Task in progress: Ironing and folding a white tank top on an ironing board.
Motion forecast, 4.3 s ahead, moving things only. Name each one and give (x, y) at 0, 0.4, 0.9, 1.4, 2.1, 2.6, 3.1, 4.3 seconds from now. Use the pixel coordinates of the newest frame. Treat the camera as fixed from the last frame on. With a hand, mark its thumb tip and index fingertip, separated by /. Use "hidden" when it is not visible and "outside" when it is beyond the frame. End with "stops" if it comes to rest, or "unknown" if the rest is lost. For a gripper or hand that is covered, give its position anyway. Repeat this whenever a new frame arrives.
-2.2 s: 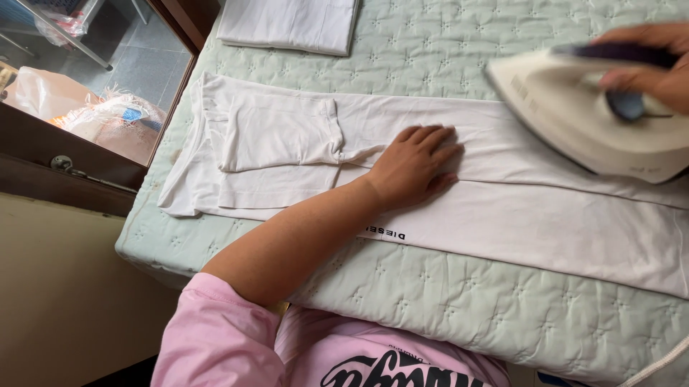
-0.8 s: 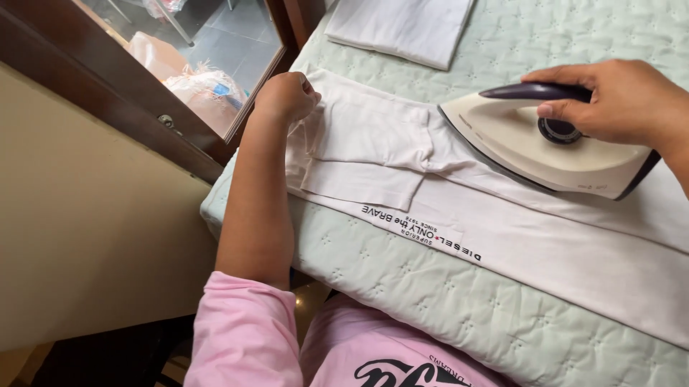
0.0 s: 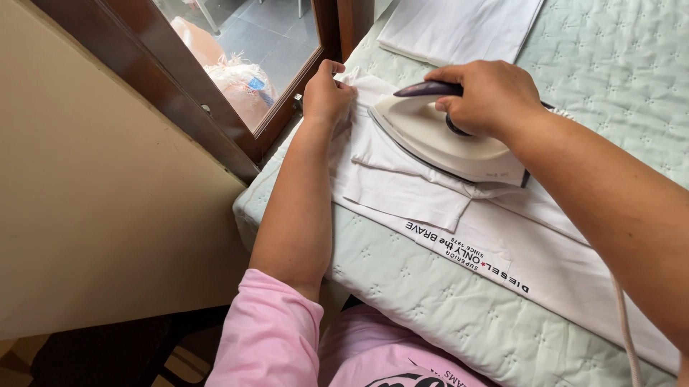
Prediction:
white iron with purple handle: (452, 138) (425, 104) (426, 130) (469, 151) (589, 168) (632, 218) (607, 193) outside
left hand: (346, 88)/(342, 73) (327, 78)/(333, 63) (319, 76)/(329, 60) (335, 71)/(346, 64) (387, 88)/(386, 77) (468, 155)/(466, 119) (467, 153)/(467, 119) (605, 237)/(594, 180)
right hand: (439, 103)/(431, 78) (417, 68)/(410, 48) (412, 108)/(395, 86) (463, 136)/(434, 112) (586, 141)/(566, 110) (642, 201)/(600, 170) (606, 166)/(592, 135) outside

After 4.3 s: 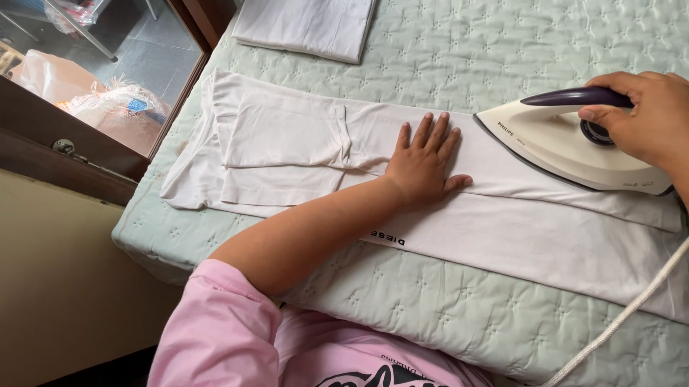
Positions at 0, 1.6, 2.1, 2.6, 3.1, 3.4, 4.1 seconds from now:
white iron with purple handle: (579, 142) hidden (644, 84) stops

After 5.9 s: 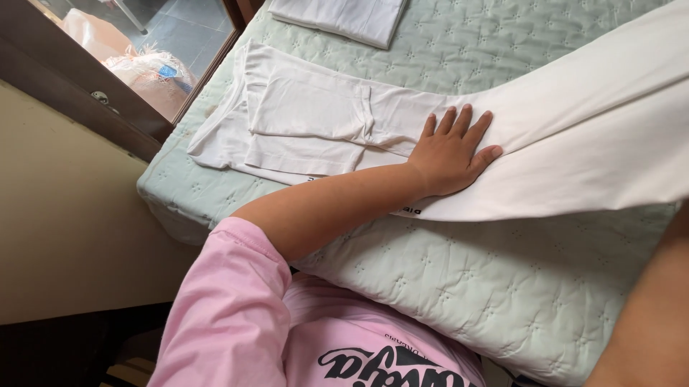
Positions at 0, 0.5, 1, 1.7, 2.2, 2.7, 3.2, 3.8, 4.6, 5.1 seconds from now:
white top with Diesel print: hidden (506, 175) (436, 154) (402, 144) (407, 150) (399, 159) (402, 157) (400, 153) (397, 143) (398, 144)
left hand: (498, 146)/(489, 115) (579, 168)/(562, 131) (388, 38)/(398, 42) (318, 42)/(341, 83) (335, 99)/(334, 72) (330, 120)/(338, 71) (318, 121)/(338, 82) (310, 125)/(328, 83) (311, 127)/(331, 84) (312, 121)/(321, 78)

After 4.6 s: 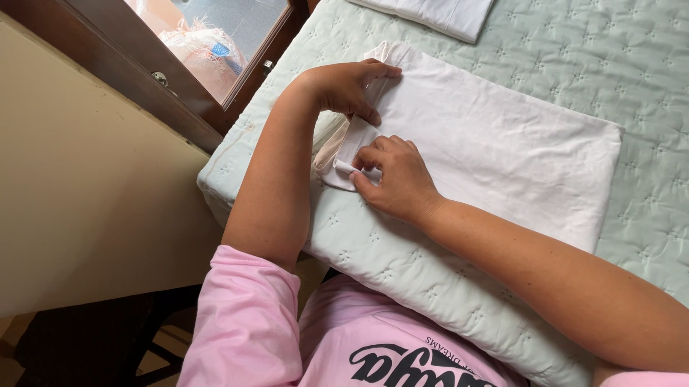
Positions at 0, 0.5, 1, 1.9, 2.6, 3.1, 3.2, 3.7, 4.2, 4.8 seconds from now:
white top with Diesel print: (474, 151) (470, 150) (467, 155) (476, 160) (537, 155) (548, 157) stops
left hand: (376, 123)/(400, 76) (376, 116)/(389, 67) (375, 112)/(375, 58) (389, 60)/(371, 43) (415, 86)/(436, 39) (500, 194)/(500, 126) (501, 193)/(500, 126) (546, 241)/(553, 146) (548, 158)/(526, 116) (495, 102)/(457, 50)
right hand: (354, 173)/(359, 171) (406, 171)/(404, 135) (583, 166)/(608, 144) (612, 148)/(612, 157) (654, 183)/outside (644, 230)/outside (655, 223)/outside (543, 225)/(582, 155) (604, 170)/(617, 136) (624, 143)/(648, 114)

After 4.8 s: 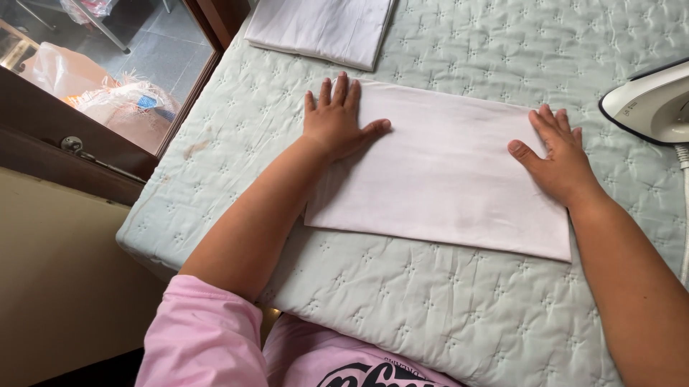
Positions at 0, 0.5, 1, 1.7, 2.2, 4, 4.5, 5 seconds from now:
white iron with purple handle: (651, 105) (651, 105) (651, 105) (651, 105) (651, 105) (651, 105) (623, 95) (597, 86)
left hand: (392, 123)/(355, 79) (347, 76)/(344, 74) (345, 69)/(339, 70) (335, 65)/(345, 52) (338, 74)/(336, 60) (393, 136)/(373, 88) stops
right hand: (513, 143)/(532, 113) (517, 144)/(533, 115) (515, 144)/(530, 116) (514, 143)/(530, 117) (514, 144)/(531, 117) outside unknown

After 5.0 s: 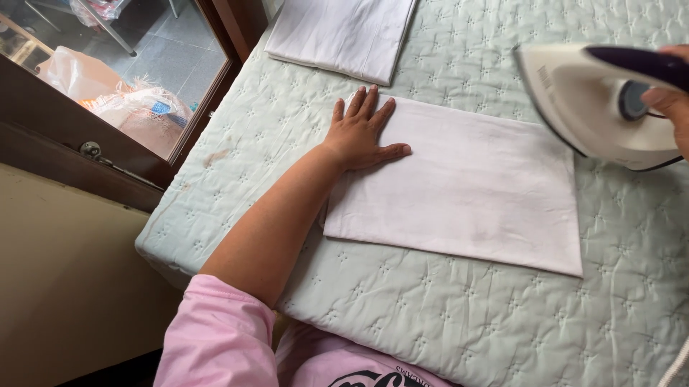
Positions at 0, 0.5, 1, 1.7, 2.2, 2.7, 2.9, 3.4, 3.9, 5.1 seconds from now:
white iron with purple handle: (605, 105) (530, 146) (504, 136) (437, 118) (424, 111) (448, 124) (479, 135) (564, 166) (457, 172) (412, 208)
left hand: (411, 150)/(392, 99) (408, 147)/(390, 97) (366, 99)/(357, 84) (324, 90)/(337, 69) (321, 91)/(331, 67) (352, 87)/(352, 82) (361, 98)/(355, 86) stops
right hand: (650, 92)/(660, 54) (549, 122)/(549, 90) (519, 104)/(531, 93) (429, 77)/(450, 76) (417, 65)/(429, 56) (444, 81)/(450, 73) (477, 90)/(490, 76) (573, 116)/(576, 103) (458, 132)/(465, 115) (418, 185)/(416, 164)

